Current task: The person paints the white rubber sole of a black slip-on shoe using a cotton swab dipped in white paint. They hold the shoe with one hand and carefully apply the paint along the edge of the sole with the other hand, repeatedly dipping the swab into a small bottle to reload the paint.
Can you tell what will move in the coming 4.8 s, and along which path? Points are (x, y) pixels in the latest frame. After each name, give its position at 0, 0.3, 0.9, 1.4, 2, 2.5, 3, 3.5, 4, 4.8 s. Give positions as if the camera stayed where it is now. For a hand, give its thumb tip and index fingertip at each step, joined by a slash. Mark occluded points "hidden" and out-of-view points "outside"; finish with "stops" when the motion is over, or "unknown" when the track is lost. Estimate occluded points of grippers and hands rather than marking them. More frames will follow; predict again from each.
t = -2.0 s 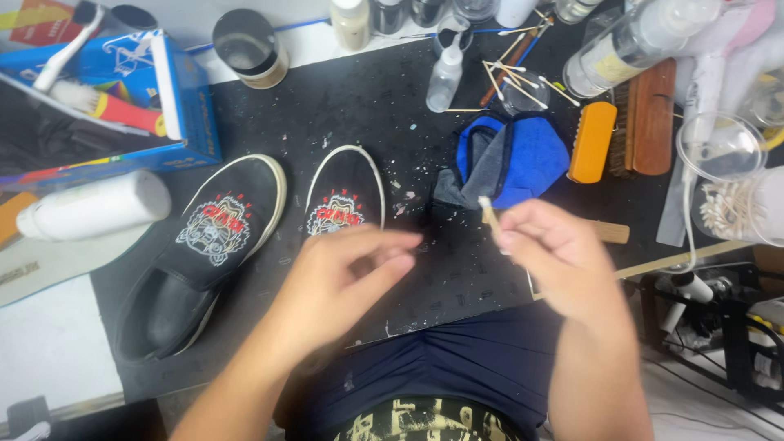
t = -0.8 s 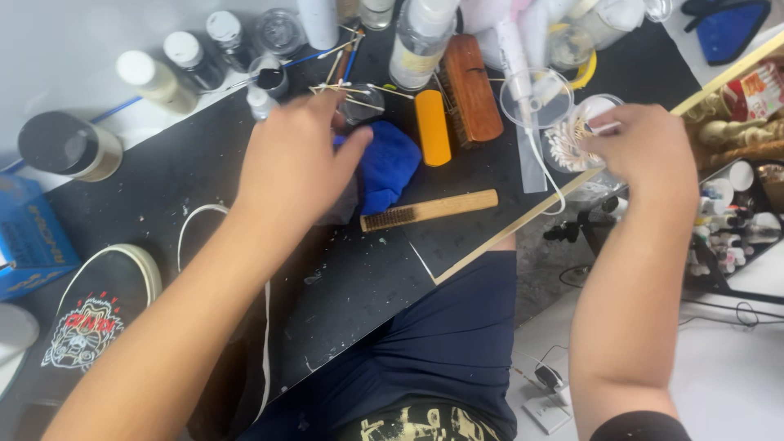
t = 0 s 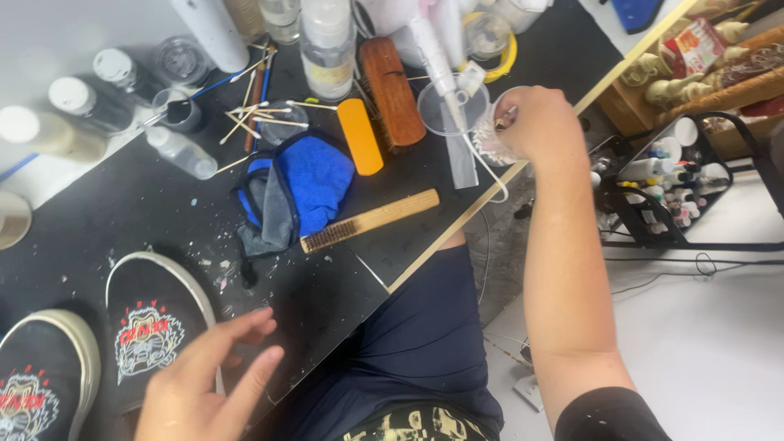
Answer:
small clear squeeze bottle: (186, 154) (186, 154) (186, 154) (186, 154) (186, 154) (186, 154) (186, 154) (189, 176) (265, 294) (267, 306)
bunch of cotton swabs: hidden hidden (533, 101) (549, 94) (296, 196) (283, 212) stops
cotton swab: hidden hidden hidden hidden hidden (326, 170) (216, 309) (181, 370) (193, 346) (216, 335)
left hand: (273, 357)/(259, 312) (337, 360)/(327, 318) (339, 344)/(329, 319) (327, 334)/(316, 309) (309, 301)/(264, 263) (301, 361)/(283, 332) (217, 319)/(228, 284) (197, 392)/(176, 369) (207, 365)/(189, 354) (229, 355)/(213, 346)
right hand: (499, 136)/(497, 119) (491, 128)/(493, 116) (514, 107)/(517, 100) (543, 94)/(545, 85) (300, 188)/(301, 176) (325, 179)/(320, 172) (246, 315)/(242, 306) (187, 190)/(190, 158) (279, 304)/(248, 270) (287, 310)/(255, 283)

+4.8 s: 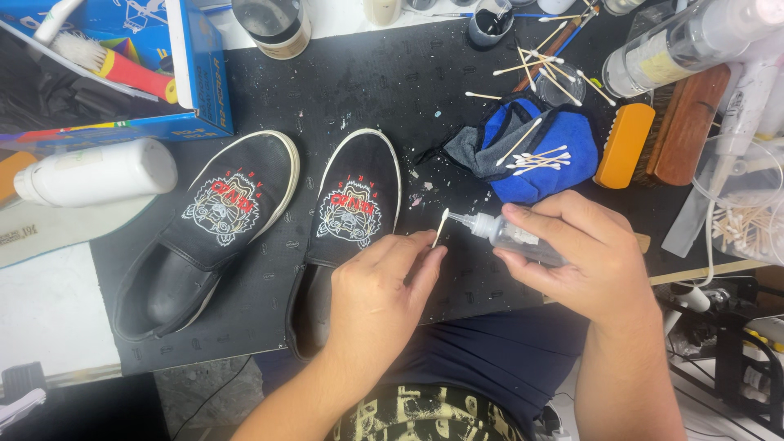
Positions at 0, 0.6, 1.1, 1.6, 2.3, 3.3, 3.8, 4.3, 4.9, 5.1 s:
black slip-on shoe with tiger embroidery: (343, 239) (343, 239) (343, 239) (343, 239) (349, 244) (347, 256) (350, 255) stops
small clear squeeze bottle: (517, 236) (515, 197) (445, 71) stops
cotton swab: (440, 229) (437, 232) (383, 254) (400, 234) (481, 197) (455, 214) (450, 213) stops
left hand: (440, 253)/(431, 236) (437, 255)/(427, 239) (381, 284)/(371, 272) (399, 263)/(379, 255) (385, 177)/(344, 112) (387, 183)/(404, 148) stops
right hand: (500, 247)/(510, 209) (496, 211)/(515, 169) (435, 89)/(457, 52) (410, 238)/(408, 220) (473, 198)/(461, 185) (445, 220)/(440, 210) (437, 215)/(436, 209) stops

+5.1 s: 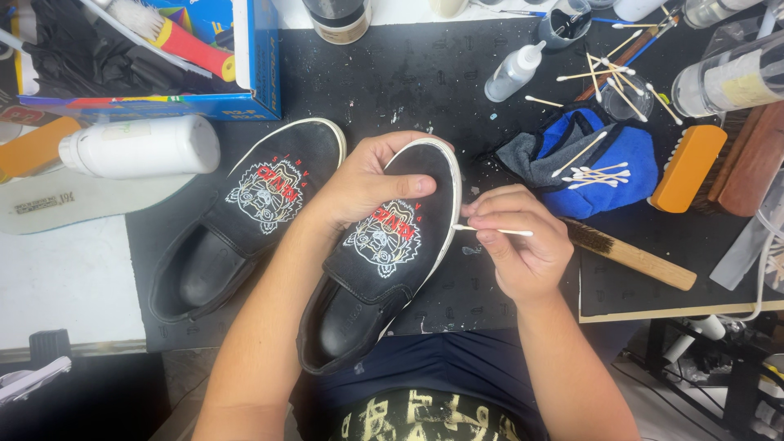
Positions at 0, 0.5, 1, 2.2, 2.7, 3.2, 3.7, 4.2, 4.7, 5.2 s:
black slip-on shoe with tiger embroidery: (380, 255) (381, 256) (394, 263) (389, 252) stops
cotton swab: (492, 230) (493, 230) (518, 208) (463, 241) (464, 241) (461, 246) (460, 246) (460, 251) stops
left hand: (432, 187)/(447, 151) (433, 186)/(447, 153) (454, 192)/(449, 144) (400, 262)/(380, 228) (400, 261)/(386, 230) stops
right hand: (474, 227)/(477, 219) (473, 228)/(478, 218) (509, 205)/(504, 199) (454, 244)/(458, 235) (455, 243)/(457, 234) (452, 245)/(454, 239) (452, 247)/(453, 241) (448, 251)/(451, 249) stops

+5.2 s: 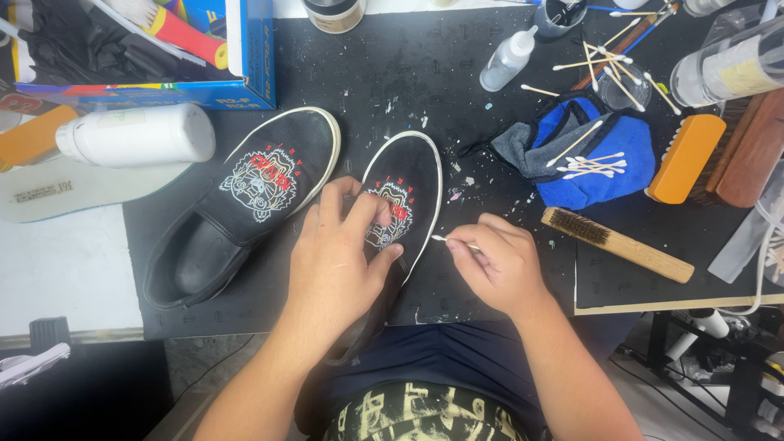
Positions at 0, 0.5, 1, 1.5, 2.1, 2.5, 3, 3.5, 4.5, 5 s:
black slip-on shoe with tiger embroidery: (381, 243) (381, 243) (381, 242) (380, 256) (370, 267) (386, 238) stops
cotton swab: (459, 244) (459, 241) (458, 242) (526, 230) (543, 230) (566, 219) (540, 199) (532, 199) (535, 204) (532, 207)
left hand: (396, 253)/(381, 221) (396, 253)/(381, 221) (397, 253)/(382, 222) (389, 278)/(407, 244) (416, 308)/(433, 211) (435, 273)/(456, 173) (454, 273)/(494, 211) stops
right hand: (449, 241)/(450, 238) (450, 238)/(452, 236) (448, 241)/(449, 238) (518, 230)/(516, 223) (536, 235)/(536, 225) (560, 222)/(558, 214) (532, 201)/(534, 193) (523, 201)/(529, 197) stops

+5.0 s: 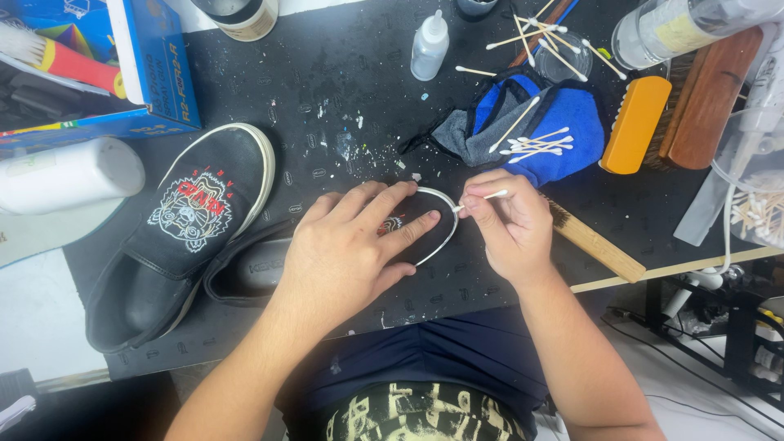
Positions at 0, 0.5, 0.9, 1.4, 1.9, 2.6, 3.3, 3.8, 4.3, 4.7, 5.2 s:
small clear squeeze bottle: (429, 49) (429, 49) (429, 49) (429, 49) (429, 49) (453, 138) (438, 146) (438, 149) (435, 146) (433, 46) (421, 28)
cotton swab: (479, 201) (479, 202) (479, 204) (478, 269) (357, 171) (356, 143) (361, 145) (361, 146) (361, 147) (362, 147) (354, 141)
left hand: (406, 277)/(436, 216) (405, 276)/(434, 217) (402, 276)/(433, 217) (453, 286)/(453, 249) (358, 187)/(358, 182) (350, 153)/(348, 150) (356, 157)/(354, 154) stops
right hand: (470, 199)/(474, 195) (471, 201)/(475, 195) (468, 204)/(474, 197) (484, 276)/(495, 268) (439, 129)/(484, 83) (427, 163)/(444, 108) (417, 172)/(426, 119) (416, 174)/(427, 123) (414, 167)/(426, 115) (417, 67)/(444, 19) (444, 114)/(461, 88)

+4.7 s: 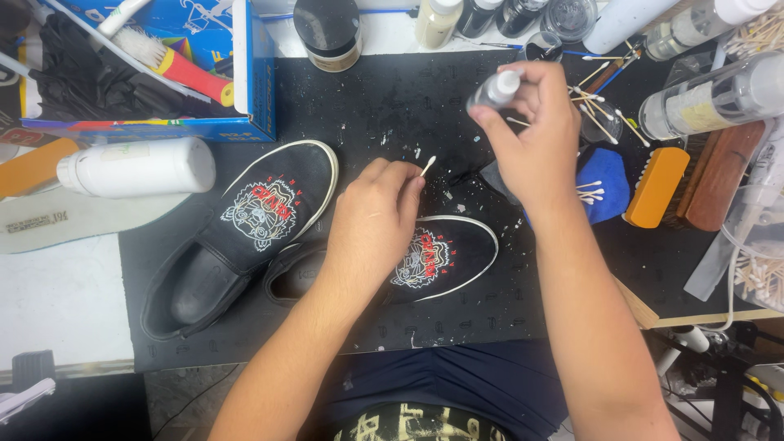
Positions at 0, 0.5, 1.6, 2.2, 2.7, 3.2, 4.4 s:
small clear squeeze bottle: (492, 94) (482, 78) stops
cotton swab: (424, 172) (426, 165) (548, 188) (547, 224) (527, 223) (523, 227) (521, 228)
left hand: (419, 180)/(415, 176) (429, 181)/(419, 177) (540, 184)/(530, 189) (484, 222)/(469, 191) (481, 242)/(463, 215) stops
right hand: (475, 110)/(506, 74) (503, 151)/(526, 131) (543, 215)/(558, 207) (560, 222)/(570, 218) (540, 220)/(543, 212) (533, 221)/(538, 216) (527, 224)/(540, 220)

